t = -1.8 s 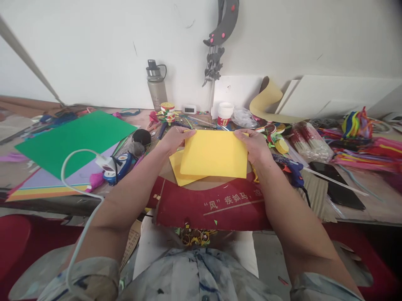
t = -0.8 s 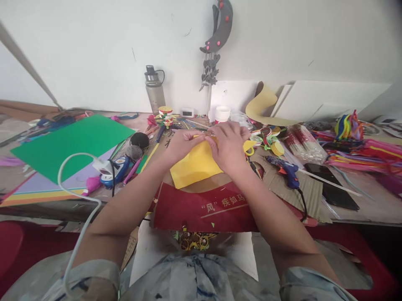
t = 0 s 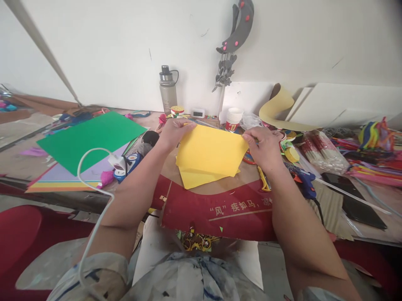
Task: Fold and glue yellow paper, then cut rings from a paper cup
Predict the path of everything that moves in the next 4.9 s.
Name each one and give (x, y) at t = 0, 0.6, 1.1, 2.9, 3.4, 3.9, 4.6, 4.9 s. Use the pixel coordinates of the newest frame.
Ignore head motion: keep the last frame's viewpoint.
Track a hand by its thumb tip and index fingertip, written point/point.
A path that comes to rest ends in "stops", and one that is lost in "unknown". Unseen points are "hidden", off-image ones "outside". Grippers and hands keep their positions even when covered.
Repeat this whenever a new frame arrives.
folded yellow paper sheet: (212, 150) (201, 138) (220, 152) (220, 143) (221, 139) stops
left hand: (198, 125)/(197, 130) (192, 120)/(192, 123) (201, 126)/(201, 132) (196, 125)/(197, 130) (204, 134)/(202, 137) (205, 139)/(203, 137) (198, 132)/(198, 136) (195, 131)/(197, 135)
right hand: (242, 132)/(240, 141) (243, 131)/(248, 123) (231, 146)/(228, 139) (236, 139)/(237, 139) (238, 136)/(240, 138) (236, 141)/(241, 142) (236, 146)/(240, 143) (236, 146)/(241, 140)

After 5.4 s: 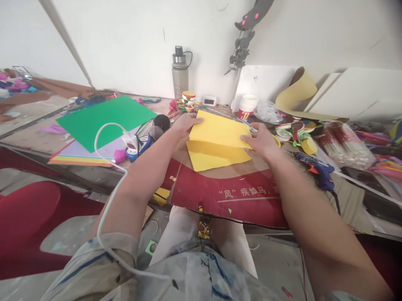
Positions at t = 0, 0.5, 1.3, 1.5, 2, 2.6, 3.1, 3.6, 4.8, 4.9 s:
folded yellow paper sheet: (221, 134) (213, 149) (221, 141) (218, 141) (220, 139) (218, 144) (221, 145) (219, 150) (215, 151) (215, 153)
left hand: (207, 119)/(206, 118) (198, 142)/(196, 135) (204, 139)/(207, 131) (205, 131)/(204, 127) (208, 127)/(205, 125) (210, 129)/(205, 133) (216, 123)/(211, 128) (209, 127)/(203, 131) (203, 138)/(198, 137) (203, 138)/(198, 137)
right hand: (239, 139)/(248, 127) (235, 151)/(235, 141) (233, 136)/(233, 131) (235, 136)/(233, 137) (245, 132)/(243, 134) (242, 131)/(248, 115) (224, 121)/(221, 127) (245, 132)/(244, 137) (328, 141)/(324, 142) (338, 161)/(338, 163)

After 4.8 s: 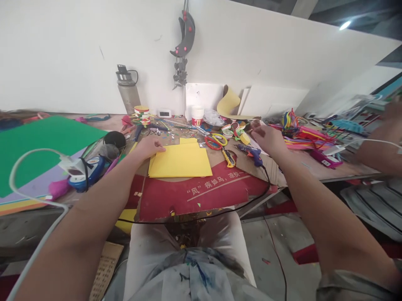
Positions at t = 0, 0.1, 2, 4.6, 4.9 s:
right hand: (252, 135)/(251, 137) (261, 148)/(262, 149) unknown

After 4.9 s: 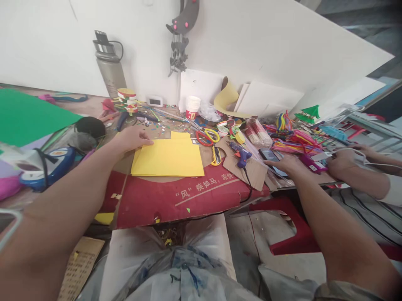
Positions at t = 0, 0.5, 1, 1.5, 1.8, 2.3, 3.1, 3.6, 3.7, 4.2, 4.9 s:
folded yellow paper sheet: (168, 158) (167, 160) (160, 160) (160, 159) (163, 158) (161, 158) (165, 159) stops
red and white paper cup: (192, 106) (192, 106) (192, 106) (192, 106) (192, 106) (192, 106) (192, 106) (190, 109) (191, 109) (191, 108) (190, 85)
left hand: (154, 144)/(147, 144) (151, 145)/(146, 145) (163, 151)/(164, 150) (160, 146)/(161, 144) (157, 152)/(158, 144) (157, 150)/(155, 143) (157, 138)/(158, 135) (157, 137)/(160, 137) (158, 137)/(160, 138) (164, 153)/(166, 147) (166, 143)/(165, 140)
right hand: (264, 161)/(281, 160) (189, 159)/(187, 146) (168, 170)/(167, 162) (169, 163)/(166, 165) (168, 164)/(166, 164) (167, 163)/(166, 163) (186, 126)/(183, 124) (192, 106)/(193, 106) (193, 107)/(193, 108) (196, 107)/(195, 105) (199, 85)/(197, 87)

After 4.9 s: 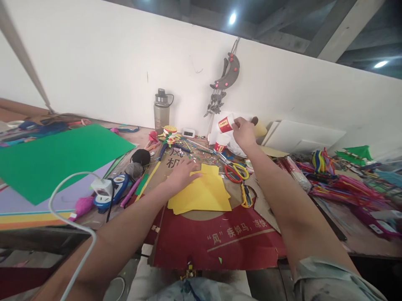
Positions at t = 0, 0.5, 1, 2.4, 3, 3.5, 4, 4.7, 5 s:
red and white paper cup: (226, 124) (201, 169) (197, 161) (197, 160) (202, 166) (205, 166) (202, 168) stops
red-handled scissors: (230, 171) (230, 171) (233, 172) (220, 169) (214, 169) (216, 168) (210, 171) stops
left hand: (200, 175)/(199, 170) (206, 170)/(203, 164) (202, 159)/(198, 157) (193, 154)/(197, 159) (201, 165)/(201, 163) (196, 158)/(191, 157) (175, 131)/(172, 129) (179, 133)/(165, 123) (177, 133)/(164, 123)
right hand: (235, 125)/(232, 126) (210, 164)/(203, 160) (238, 175)/(240, 172) (213, 167)/(216, 157) (208, 173)/(212, 159) (213, 169)/(215, 158) (211, 172)/(209, 162) (210, 175)/(209, 163) (209, 176)/(208, 163)

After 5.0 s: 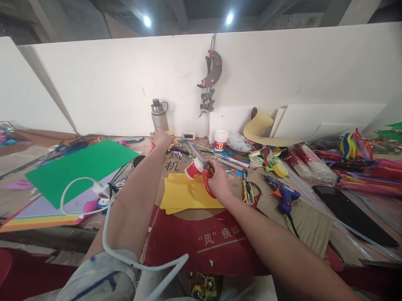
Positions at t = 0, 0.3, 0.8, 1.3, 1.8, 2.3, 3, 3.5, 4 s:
yellow paper cup flower craft: (169, 135) (168, 134) (163, 120) (164, 122) (165, 130) (168, 134) (180, 114) (182, 109) (168, 125)
left hand: (175, 137)/(162, 130) (173, 137)/(163, 130) (167, 126)/(155, 114) (170, 129)/(155, 116) (170, 137)/(159, 123) (174, 137)/(162, 127) (180, 123)/(174, 104) (181, 119)/(175, 100) (172, 131)/(160, 118)

